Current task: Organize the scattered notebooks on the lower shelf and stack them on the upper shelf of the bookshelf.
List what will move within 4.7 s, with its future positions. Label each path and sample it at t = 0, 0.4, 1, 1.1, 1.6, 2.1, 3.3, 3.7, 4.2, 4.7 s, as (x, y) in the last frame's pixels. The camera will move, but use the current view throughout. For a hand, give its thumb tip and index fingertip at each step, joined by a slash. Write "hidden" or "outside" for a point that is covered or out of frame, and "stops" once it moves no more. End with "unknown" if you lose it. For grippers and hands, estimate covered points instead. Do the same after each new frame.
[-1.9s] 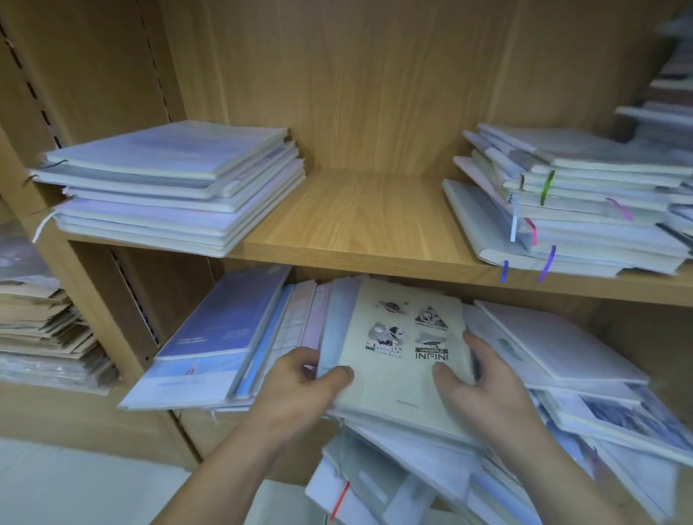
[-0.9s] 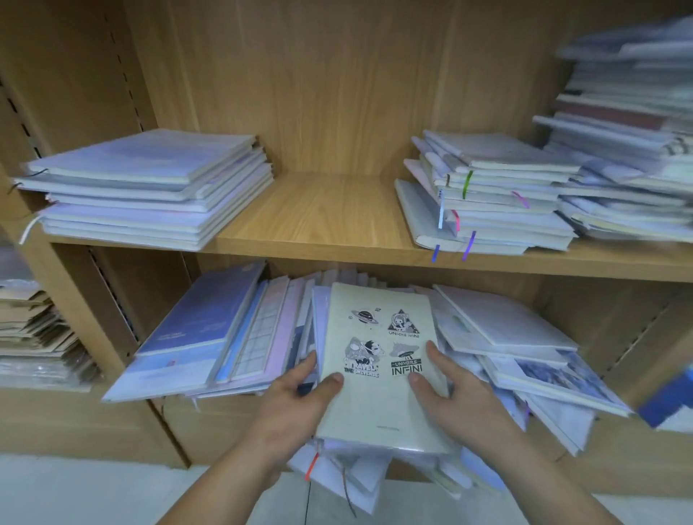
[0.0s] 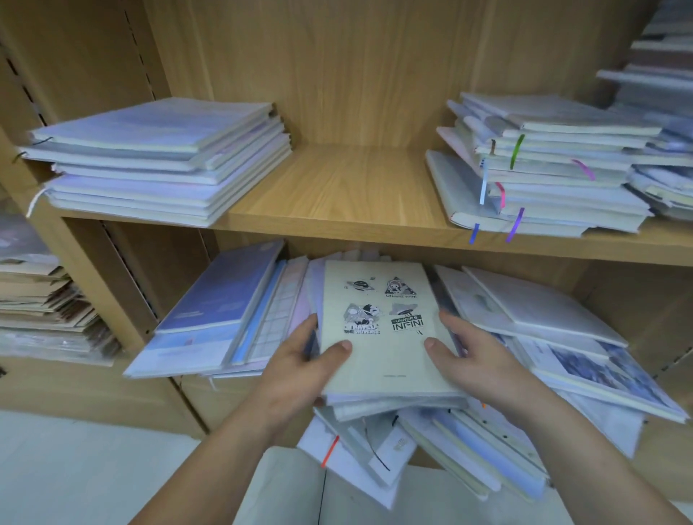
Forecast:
notebook bundle with cream space-cartoon cover: (384, 330) (388, 331) (314, 407) (309, 395) (224, 95) (179, 97) (151, 95) stops
notebook bundle with blue cover: (217, 303) (217, 303) (217, 303) (217, 303) (217, 303) (217, 303) (217, 303) (217, 303) (225, 305) (240, 306)
left hand: (346, 344)/(337, 325) (342, 351)/(319, 313) outside/(180, 411) outside/(153, 439) outside/(20, 35) (49, 54)/(69, 81) (195, 242)/(190, 207) (214, 340)/(212, 320) (164, 361)/(152, 368) (183, 370)/(185, 360)
right hand: (426, 336)/(431, 309) (433, 350)/(440, 306) outside/(434, 347) outside/(446, 344) outside (45, 28)/(192, 55) (262, 240)/(271, 257) (266, 328)/(277, 331) (216, 289)/(252, 275) (246, 303)/(260, 285)

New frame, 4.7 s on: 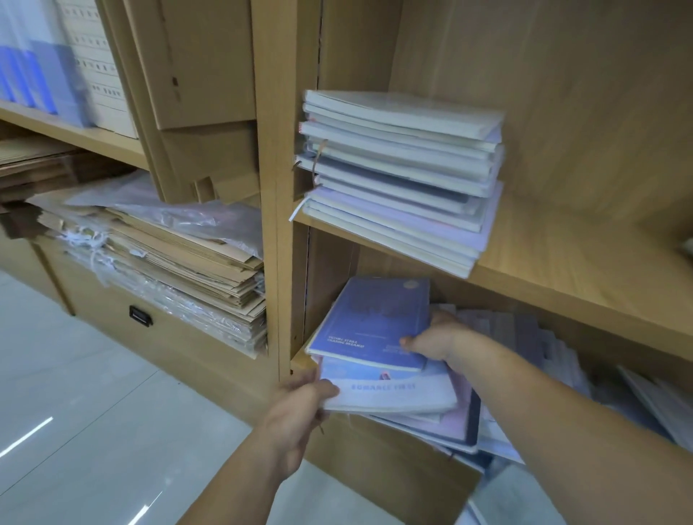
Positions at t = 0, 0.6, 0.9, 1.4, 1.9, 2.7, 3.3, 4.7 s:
notebook bundle with blue cover: (377, 338) (429, 399) (430, 399) (449, 412) (437, 406) (480, 487) hidden (448, 64)
left hand: (337, 398)/(334, 385) (354, 396)/(341, 409) (352, 395)/(337, 426) (381, 400)/(377, 393) (360, 405)/(378, 421) (401, 517)/(411, 448) unknown
right hand: (397, 342)/(408, 325) (484, 412)/(477, 395) (489, 417)/(493, 406) (485, 433)/(488, 419) (479, 416)/(488, 416) (550, 502)/(550, 438) unknown

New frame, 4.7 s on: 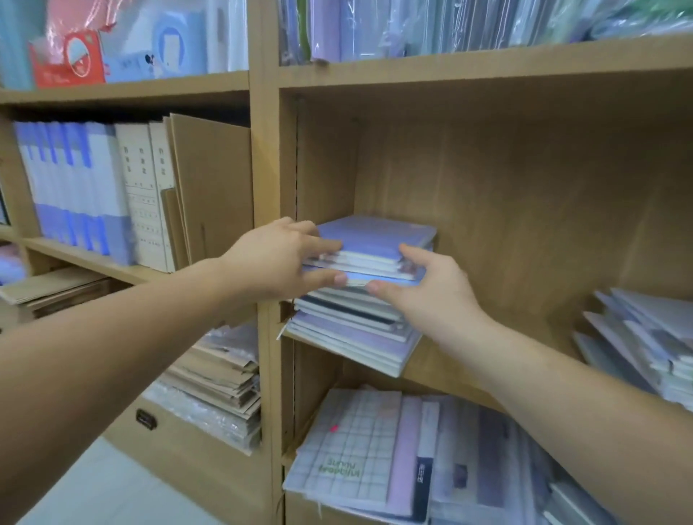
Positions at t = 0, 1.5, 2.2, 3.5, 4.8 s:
notebook bundle with blue cover: (370, 240) (360, 258) stops
notebook bundle with white grid cover: (352, 446) (353, 442) (372, 460) (397, 504) (391, 243)
left hand: (346, 272)/(344, 241) (322, 473)/(302, 458) (345, 489)/(318, 480) outside/(335, 503) (313, 213)/(338, 213)
right hand: (368, 279)/(402, 243) (388, 487)/(392, 484) (405, 468)/(415, 447) outside/(462, 486) (463, 231)/(468, 211)

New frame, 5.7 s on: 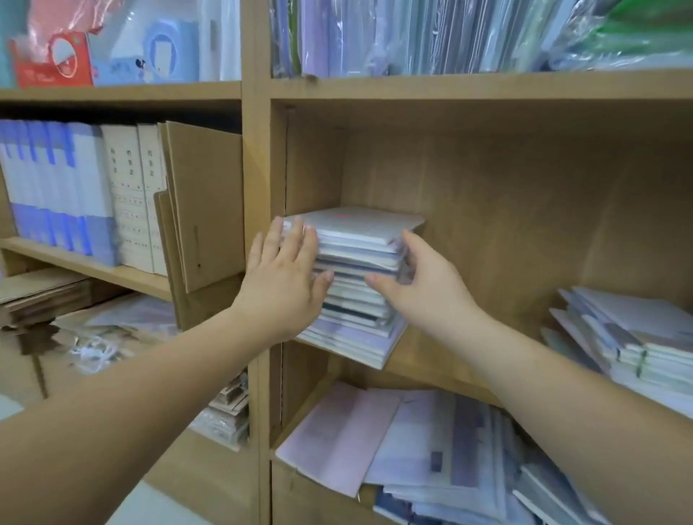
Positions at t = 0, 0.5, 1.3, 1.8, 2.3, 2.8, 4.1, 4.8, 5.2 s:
notebook bundle with pink cover: (339, 435) (339, 435) (375, 437) (409, 441) (430, 446) (446, 458) outside (477, 418) (480, 382)
left hand: (325, 268)/(308, 228) (373, 511)/(373, 522) (351, 470)/(335, 462) (386, 482)/(375, 470) (408, 467)/(386, 454) (419, 472)/(414, 463) outside/(417, 494) (443, 443)/(444, 400) (475, 485)/(431, 374)
right hand: (365, 270)/(386, 237) (425, 495)/(429, 507) (430, 459)/(438, 461) (439, 463)/(446, 439) (462, 470)/(475, 441) (499, 474)/(499, 463) outside/(515, 478) (583, 454)/(576, 383) (529, 488)/(533, 399)

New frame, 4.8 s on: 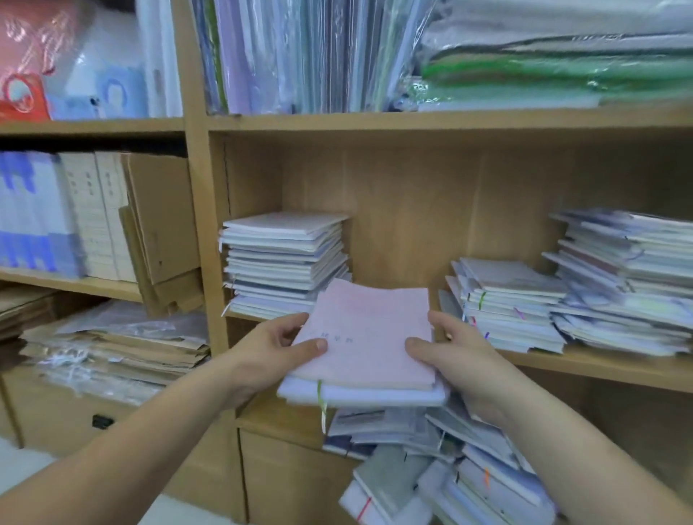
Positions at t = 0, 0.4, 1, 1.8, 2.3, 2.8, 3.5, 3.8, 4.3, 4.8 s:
notebook bundle with pink cover: (366, 341) (379, 324) (376, 304) (379, 297) (375, 303) stops
notebook bundle with blue sky scenery cover: (374, 422) (374, 422) (374, 422) (374, 422) (374, 422) (363, 387) (383, 382) (383, 386) (385, 384) (364, 397)
left hand: (327, 344)/(332, 323) (360, 377)/(342, 321) (346, 331)/(338, 314) (362, 322)/(340, 308) (358, 437)/(357, 437) (346, 411)/(335, 422) (365, 407)/(355, 414) (367, 411)/(359, 408) (372, 398)/(363, 400) (350, 426)/(349, 421)
right hand: (402, 337)/(421, 308) (391, 373)/(407, 327) (380, 331)/(402, 306) (387, 327)/(400, 308) (383, 404)/(391, 405) (413, 416)/(416, 415) (407, 410)/(414, 397) (415, 406)/(419, 401) (415, 408)/(423, 407) (401, 419)/(405, 418)

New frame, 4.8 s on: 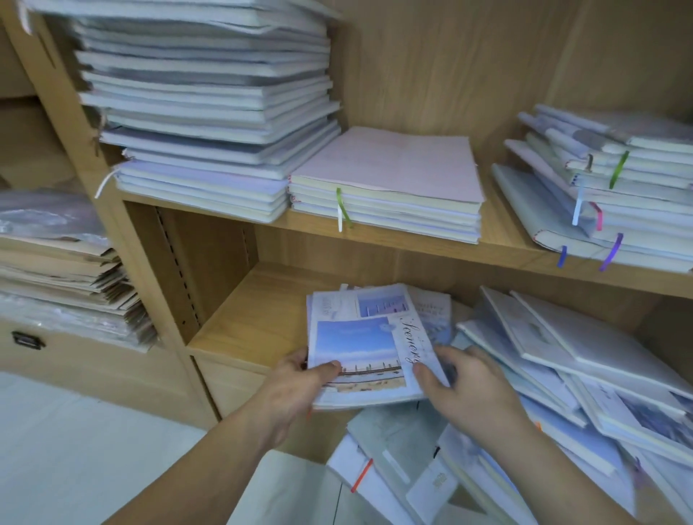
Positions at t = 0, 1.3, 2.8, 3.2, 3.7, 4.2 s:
notebook bundle with blue sky scenery cover: (366, 344) (333, 386) (416, 106) (420, 129) (412, 119) (400, 137)
left hand: (340, 367)/(337, 358) (306, 405)/(302, 369) (359, 106)/(309, 95) (365, 203)/(368, 144) (366, 157)/(343, 144) (377, 355)/(380, 327)
right hand: (420, 364)/(421, 356) (383, 392)/(380, 368) (491, 110)/(496, 100) (432, 207)/(475, 136) (434, 134)/(462, 127) (469, 266)/(469, 270)

